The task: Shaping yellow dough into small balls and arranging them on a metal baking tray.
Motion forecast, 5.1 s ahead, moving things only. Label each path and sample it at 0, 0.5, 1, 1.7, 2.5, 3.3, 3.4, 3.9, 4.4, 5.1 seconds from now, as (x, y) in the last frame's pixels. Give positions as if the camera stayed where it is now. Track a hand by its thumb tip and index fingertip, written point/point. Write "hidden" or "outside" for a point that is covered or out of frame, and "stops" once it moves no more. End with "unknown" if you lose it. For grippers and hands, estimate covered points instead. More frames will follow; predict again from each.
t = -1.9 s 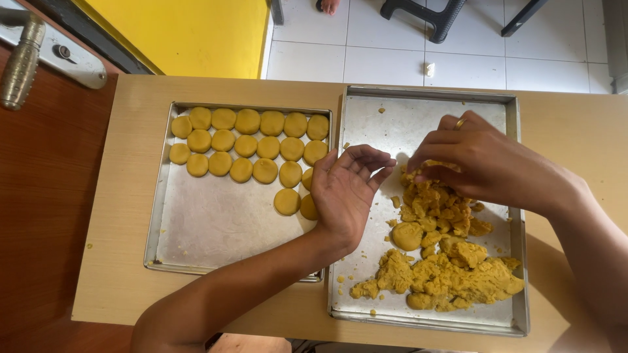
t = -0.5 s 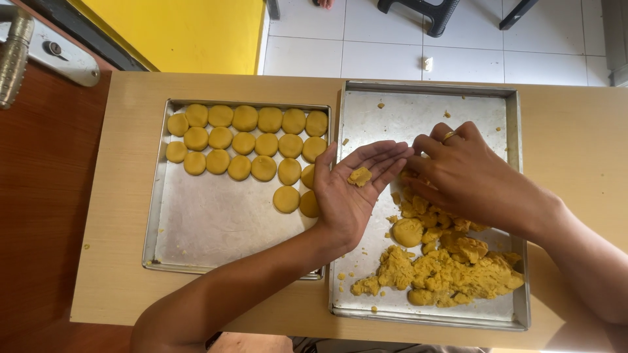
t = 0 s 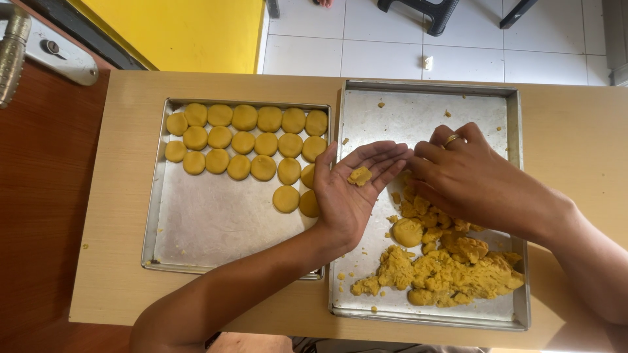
small lump of yellow dough: (360, 176) (360, 177) (359, 177) (373, 182) hidden (363, 179) stops
left hand: (337, 142)/(392, 146) (337, 143)/(393, 147) (336, 143)/(393, 147) (357, 147)/(407, 152) (336, 159)/(359, 127) (326, 138)/(394, 138) stops
right hand: (420, 191)/(414, 170) (423, 189)/(425, 178) (444, 186)/(429, 180) (388, 194)/(373, 170) (364, 273)/(326, 185) (414, 193)/(403, 178) (407, 201)/(398, 180) (431, 186)/(420, 183) (456, 168)/(441, 170) (440, 161)/(431, 154)

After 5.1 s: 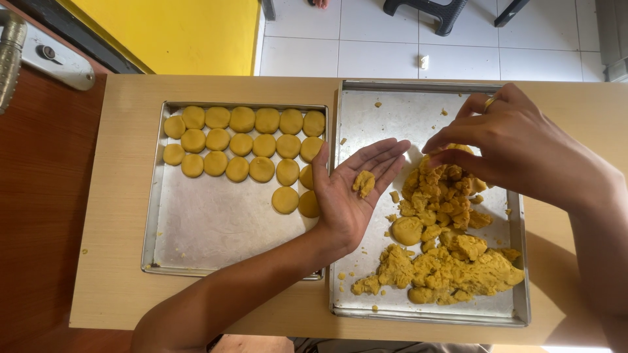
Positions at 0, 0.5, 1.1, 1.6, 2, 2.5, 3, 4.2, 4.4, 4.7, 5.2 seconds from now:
left hand: (325, 141)/(393, 143) (335, 142)/(405, 145) (330, 142)/(395, 147) (331, 142)/(400, 143) (328, 144)/(398, 149) (323, 141)/(390, 138) (328, 140)/(400, 146) (359, 139)/(418, 139) (333, 137)/(427, 139) (350, 140)/(430, 152) (319, 126)/(421, 127)
right hand: (439, 162)/(430, 155) (402, 186)/(388, 175) (386, 209)/(362, 190) (390, 202)/(359, 189) (385, 210)/(358, 199) (367, 212)/(352, 177) (373, 208)/(361, 208) (366, 239)/(336, 126) (369, 319)/(300, 229) (354, 280)/(310, 147) (356, 305)/(300, 226)

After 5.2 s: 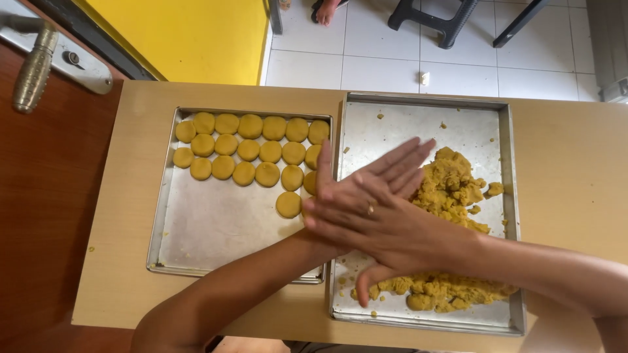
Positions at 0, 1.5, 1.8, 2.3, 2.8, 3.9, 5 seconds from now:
left hand: (322, 133)/(417, 137) (336, 146)/(423, 155) (347, 145)/(420, 152) (339, 141)/(419, 138) (324, 145)/(410, 138) (339, 143)/(414, 139) (328, 167)/(375, 115)
right hand: (354, 305)/(302, 226) (364, 263)/(335, 147) (360, 235)/(354, 111) (352, 289)/(300, 194) (375, 283)/(322, 194) (381, 263)/(342, 148) (357, 254)/(327, 153)

